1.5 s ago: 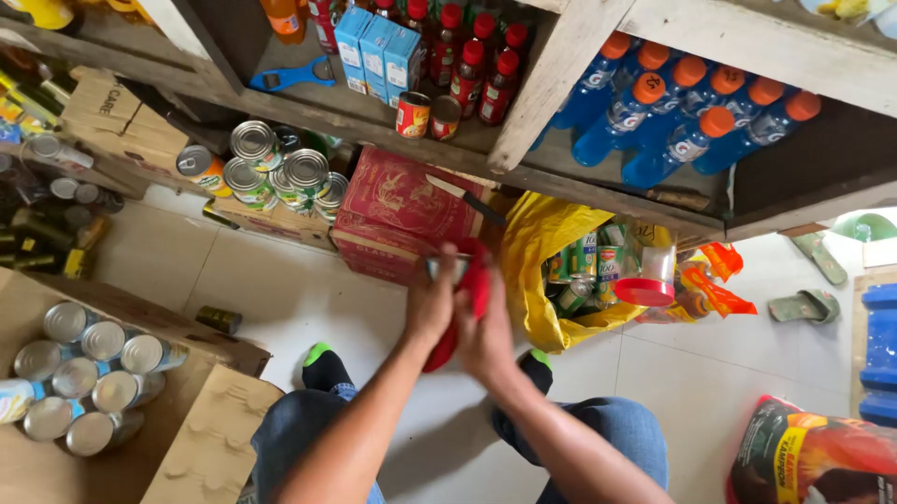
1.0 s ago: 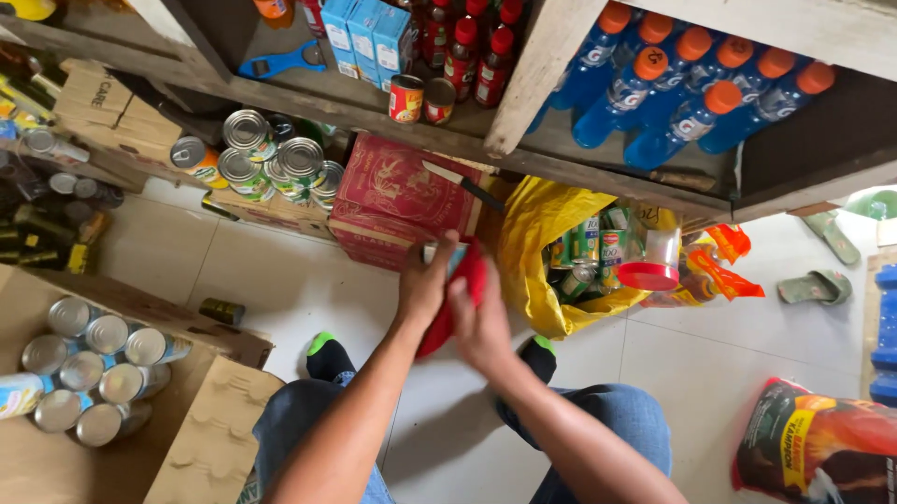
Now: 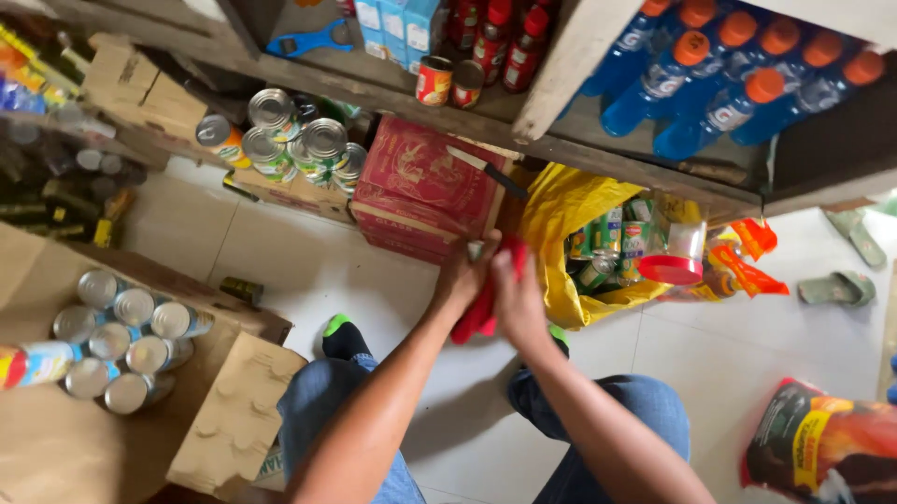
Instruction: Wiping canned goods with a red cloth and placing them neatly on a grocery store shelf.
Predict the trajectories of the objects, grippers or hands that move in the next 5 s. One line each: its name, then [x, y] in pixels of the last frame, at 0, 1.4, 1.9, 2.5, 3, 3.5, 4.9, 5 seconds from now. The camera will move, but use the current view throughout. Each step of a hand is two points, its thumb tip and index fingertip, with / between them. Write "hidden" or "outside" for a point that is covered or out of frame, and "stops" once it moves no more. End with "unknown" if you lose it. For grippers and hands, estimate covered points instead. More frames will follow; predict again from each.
small can with blue and white label: [476, 253] [443, 231] [472, 244] [460, 243] [441, 237] [444, 243] [454, 257] [455, 255]
red cloth: [493, 287] [468, 276] [495, 263] [480, 275] [466, 245] [466, 263] [465, 283] [472, 291]
left hand: [507, 232]/[496, 245] [425, 187]/[435, 197] [473, 213]/[469, 224] [447, 204]/[451, 212] [417, 196]/[432, 209] [440, 207]/[444, 208] [425, 209]/[464, 227] [416, 205]/[459, 225]
right hand: [490, 255]/[500, 249] [465, 268]/[475, 226] [473, 286]/[495, 236] [469, 270]/[477, 241] [449, 286]/[453, 236] [455, 266]/[476, 220] [481, 228]/[469, 266] [492, 225]/[480, 264]

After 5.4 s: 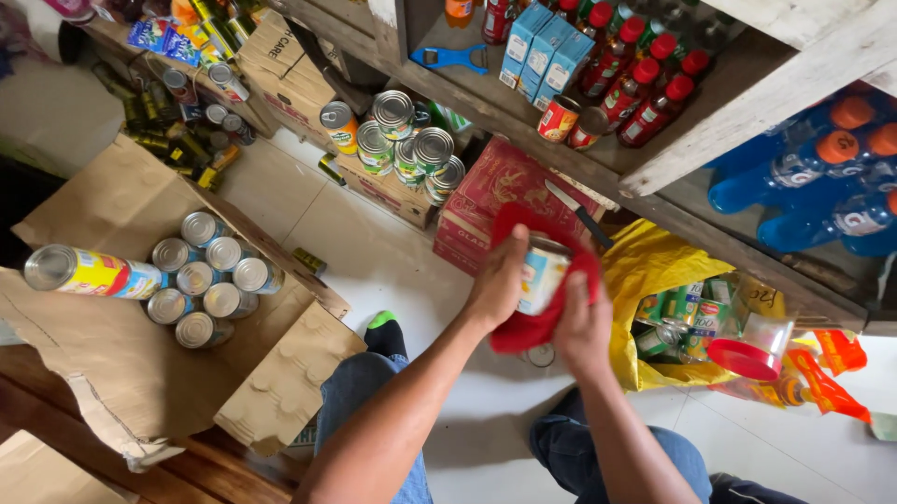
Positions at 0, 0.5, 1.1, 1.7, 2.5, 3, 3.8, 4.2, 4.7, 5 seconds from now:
small can with blue and white label: [540, 277] [535, 285] [516, 262] [524, 270] [546, 270] [537, 278] [537, 282] [526, 264] [545, 278] [523, 260]
red cloth: [552, 290] [546, 300] [539, 282] [562, 263] [549, 315] [550, 293] [543, 322] [547, 278] [558, 291] [515, 316]
left hand: [527, 224]/[550, 259] [541, 234]/[547, 266] [524, 224]/[519, 231] [542, 249]/[539, 244] [561, 238]/[537, 224] [544, 227]/[549, 241] [557, 260]/[540, 249] [547, 231]/[531, 246] [550, 255]/[546, 251] [558, 259]/[518, 242]
right hand: [576, 277]/[575, 246] [583, 267]/[577, 237] [531, 287]/[546, 247] [542, 283]/[564, 242] [591, 254]/[565, 278] [566, 281]/[579, 242] [576, 272]/[561, 264] [557, 271]/[569, 234] [580, 276]/[581, 244] [555, 279]/[534, 304]

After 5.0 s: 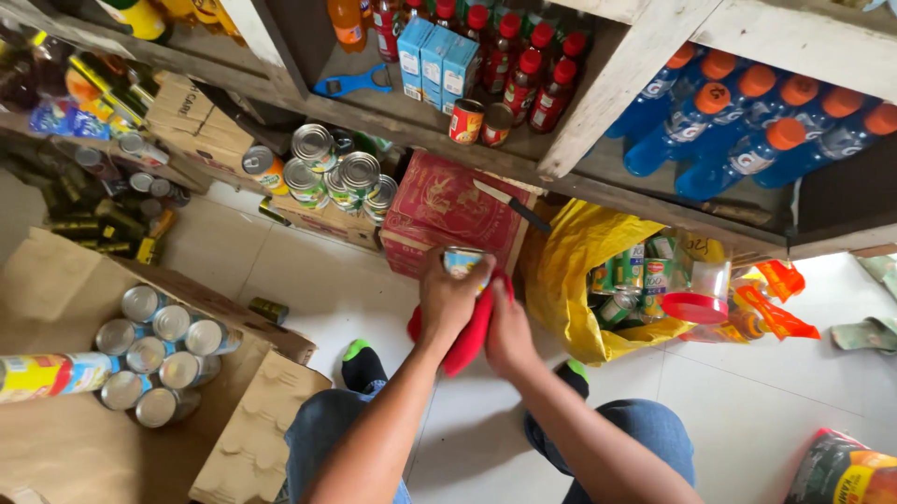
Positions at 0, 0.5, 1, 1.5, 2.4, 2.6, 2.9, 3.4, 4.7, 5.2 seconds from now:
red cloth: [468, 322] [488, 303] [498, 300] [481, 311] [484, 280] [489, 307] [475, 298] [479, 309] [483, 296] [491, 291]
left hand: [495, 259]/[456, 249] [480, 248]/[481, 256] [473, 241]/[478, 248] [479, 235]/[474, 250] [470, 236]/[463, 244] [479, 248]/[486, 253] [464, 233]/[463, 237] [475, 240]/[465, 244] [482, 243]/[483, 253] [500, 249]/[487, 254]
right hand: [498, 277]/[484, 307] [491, 279]/[507, 241] [509, 251]/[495, 287] [489, 263]/[485, 278] [447, 313]/[468, 258] [504, 269]/[504, 234] [455, 305]/[481, 248] [493, 256]/[489, 288] [473, 294]/[505, 246] [498, 270]/[520, 234]

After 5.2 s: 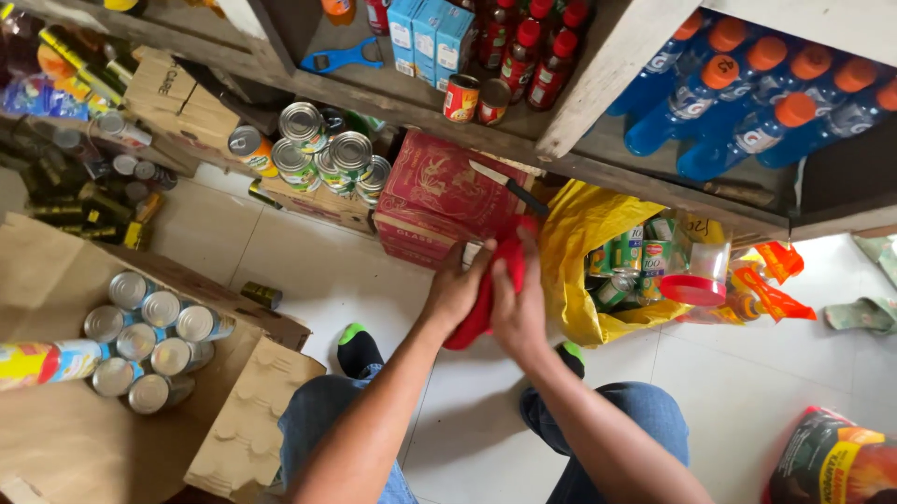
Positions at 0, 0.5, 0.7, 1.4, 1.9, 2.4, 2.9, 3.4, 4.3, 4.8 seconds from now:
small can with blue and white label: [472, 258] [484, 273] [470, 257] [469, 255] [471, 255] [465, 268] [480, 276] [474, 265] [478, 264] [455, 254]
red cloth: [492, 283] [499, 294] [479, 286] [484, 280] [482, 284] [486, 291] [497, 295] [496, 286] [490, 289] [477, 296]
left hand: [501, 241]/[487, 245] [480, 234]/[494, 249] [457, 225]/[460, 228] [475, 231]/[478, 241] [465, 228]/[472, 231] [490, 250]/[468, 256] [476, 239]/[493, 252] [463, 226]/[479, 232] [463, 229]/[466, 247] [490, 238]/[470, 244]
right hand: [499, 262]/[521, 225] [524, 249]/[505, 274] [462, 294]/[495, 248] [470, 289]/[501, 241] [465, 283]/[503, 236] [508, 244]/[495, 261] [517, 240]/[499, 268] [517, 225]/[505, 262] [476, 292]/[508, 244] [474, 276]/[486, 279]

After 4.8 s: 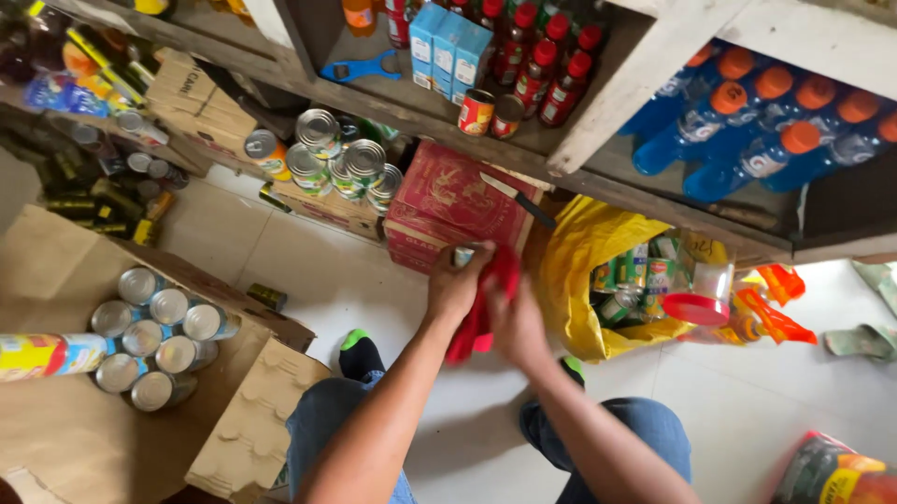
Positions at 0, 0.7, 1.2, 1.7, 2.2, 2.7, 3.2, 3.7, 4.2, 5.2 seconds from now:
small can with blue and white label: [464, 259] [469, 258] [477, 259] [476, 261] [478, 265] [482, 282] [493, 286] [489, 278] [479, 276] [481, 278]
red cloth: [485, 301] [491, 287] [497, 292] [499, 291] [515, 274] [505, 280] [515, 281] [515, 273] [502, 279] [497, 293]
left hand: [500, 244]/[479, 249] [491, 233]/[480, 246] [495, 241]/[485, 250] [480, 248]/[480, 257] [499, 260]/[497, 266] [475, 245]/[490, 254] [493, 247]/[499, 254] [529, 273]/[491, 248] [519, 265]/[492, 248] [482, 246]/[483, 255]
right hand: [483, 281]/[494, 284] [483, 285]/[506, 240] [488, 281]/[502, 279] [494, 295]/[493, 284] [505, 294]/[514, 269] [506, 282]/[496, 295] [532, 263]/[516, 299] [536, 249]/[524, 274] [522, 246]/[507, 282] [508, 266]/[498, 281]

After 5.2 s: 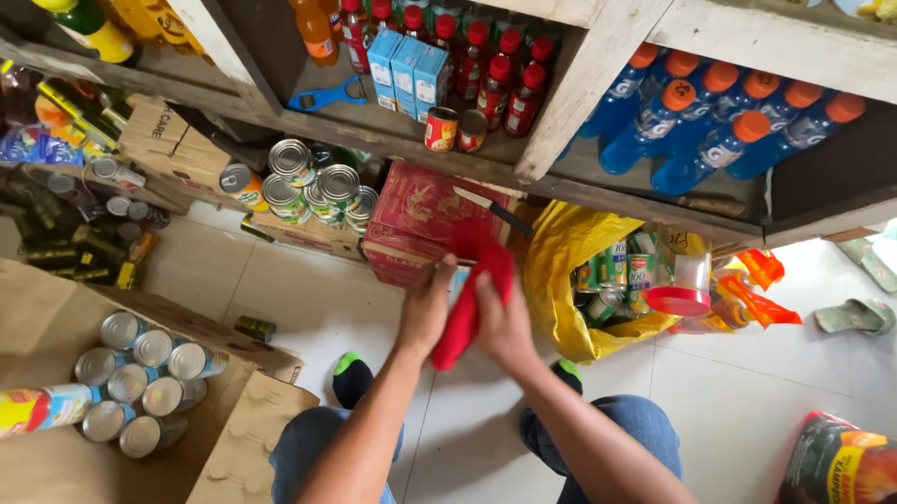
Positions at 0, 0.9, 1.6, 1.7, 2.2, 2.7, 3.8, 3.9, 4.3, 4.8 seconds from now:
small can with blue and white label: [458, 286] [440, 265] [438, 273] [452, 282] [437, 275] [432, 273] [451, 271] [442, 265] [441, 266] [432, 269]
red cloth: [474, 300] [465, 285] [464, 280] [481, 286] [466, 266] [462, 268] [499, 262] [498, 263] [459, 288] [462, 289]
left hand: [455, 255]/[459, 263] [446, 239]/[448, 253] [445, 247]/[448, 255] [465, 249]/[462, 255] [444, 251]/[447, 253] [432, 240]/[444, 248] [443, 242]/[444, 244] [435, 235]/[438, 242] [414, 230]/[419, 241] [393, 230]/[434, 247]
right hand: [482, 272]/[475, 288] [452, 288]/[474, 246] [457, 285]/[482, 234] [489, 256]/[479, 289] [467, 281]/[472, 239] [459, 290]/[461, 246] [510, 229]/[515, 248] [509, 238]/[519, 236] [438, 313]/[451, 288] [447, 313]/[452, 282]

